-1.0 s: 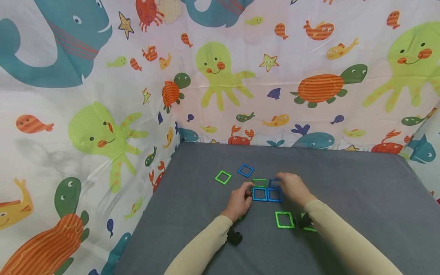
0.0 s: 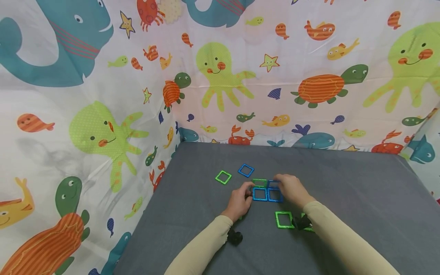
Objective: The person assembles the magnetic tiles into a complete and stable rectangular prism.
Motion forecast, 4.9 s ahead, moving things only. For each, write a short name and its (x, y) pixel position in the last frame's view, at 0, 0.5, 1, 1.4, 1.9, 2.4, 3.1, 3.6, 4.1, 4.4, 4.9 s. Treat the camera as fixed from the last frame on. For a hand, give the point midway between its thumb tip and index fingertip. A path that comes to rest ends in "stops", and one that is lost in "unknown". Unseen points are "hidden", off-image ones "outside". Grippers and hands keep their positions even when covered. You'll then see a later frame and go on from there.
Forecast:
blue square magnetic tile: (274, 185) (274, 185) (274, 185) (274, 185) (274, 186) (273, 190) (271, 195) stops
left hand: (254, 190) (254, 190) (243, 187) (249, 198) (248, 192) (244, 178) (248, 173) (248, 172) (252, 172) (251, 172) (253, 168)
right hand: (277, 181) (277, 181) (273, 182) (270, 182) (270, 185) (271, 185) (274, 189) stops

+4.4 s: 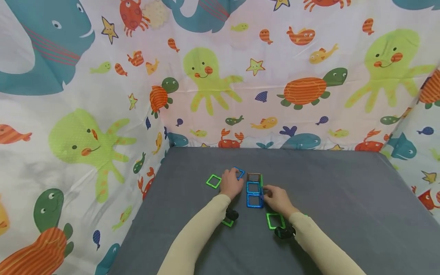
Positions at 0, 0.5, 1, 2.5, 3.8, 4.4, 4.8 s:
blue square magnetic tile: (238, 173) (238, 171) (238, 171) (238, 177) (245, 179) stops
left hand: (241, 174) (243, 171) (245, 174) (243, 179) (250, 180) stops

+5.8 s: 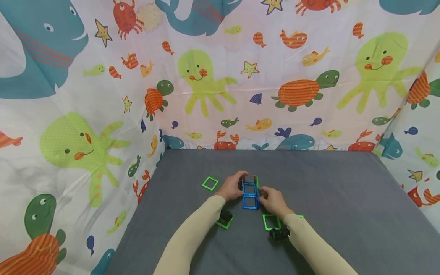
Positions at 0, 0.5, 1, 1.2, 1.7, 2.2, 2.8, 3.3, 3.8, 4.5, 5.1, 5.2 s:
green square magnetic tile: (210, 183) (210, 183) (210, 183) (210, 183) (210, 183) (210, 183) (212, 184) (212, 183) (212, 183) (242, 176) (252, 180) (252, 180)
left hand: (247, 183) (246, 182) (246, 182) (246, 182) (245, 181) (229, 175) (217, 182) (216, 180) (216, 180) (245, 175) (256, 182) (257, 182)

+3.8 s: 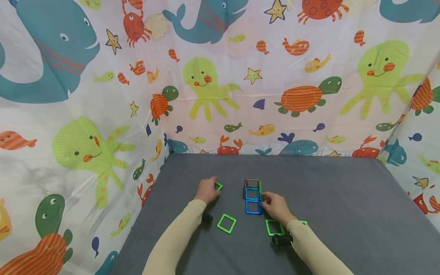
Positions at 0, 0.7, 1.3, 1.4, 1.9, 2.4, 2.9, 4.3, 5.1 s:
green square magnetic tile: (216, 186) (245, 180) (255, 184) stops
left hand: (220, 183) (248, 179) (259, 186) (260, 186) (258, 187) (258, 187) (258, 187) (241, 219) (233, 227)

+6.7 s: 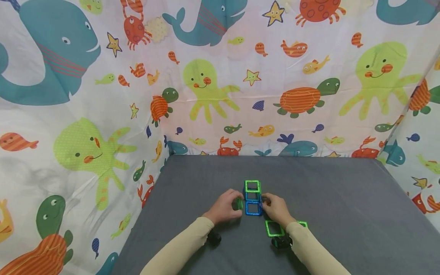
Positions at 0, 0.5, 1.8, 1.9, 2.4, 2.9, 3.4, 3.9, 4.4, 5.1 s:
left hand: (244, 204) (247, 202) (247, 202) (247, 202) (248, 202) (248, 202) (248, 199) (247, 180) (253, 176) (243, 179)
right hand: (262, 199) (262, 199) (262, 199) (262, 199) (262, 199) (261, 199) (263, 199) (265, 213) (260, 214) (267, 207)

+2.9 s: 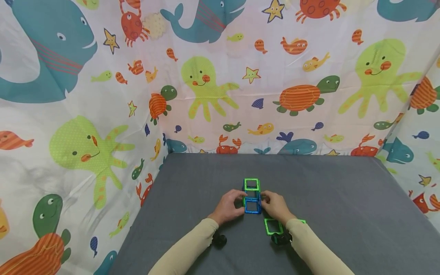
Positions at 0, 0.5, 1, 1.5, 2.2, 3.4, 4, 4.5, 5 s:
blue square magnetic tile: (261, 202) (260, 202) (260, 203) (260, 203) (260, 200) (256, 192) stops
blue square magnetic tile: hidden hidden hidden hidden (240, 194) (241, 206) stops
green square magnetic tile: (252, 184) (252, 184) (252, 184) (251, 185) (246, 186) (241, 195) stops
green square magnetic tile: (244, 202) (245, 201) (244, 202) (244, 202) (246, 205) (257, 206) stops
left hand: (247, 201) (247, 198) (246, 178) (252, 174) (242, 178) (238, 197) stops
right hand: (261, 197) (262, 197) (264, 211) (260, 213) (266, 206) (268, 197) (270, 217) (270, 229) (269, 228)

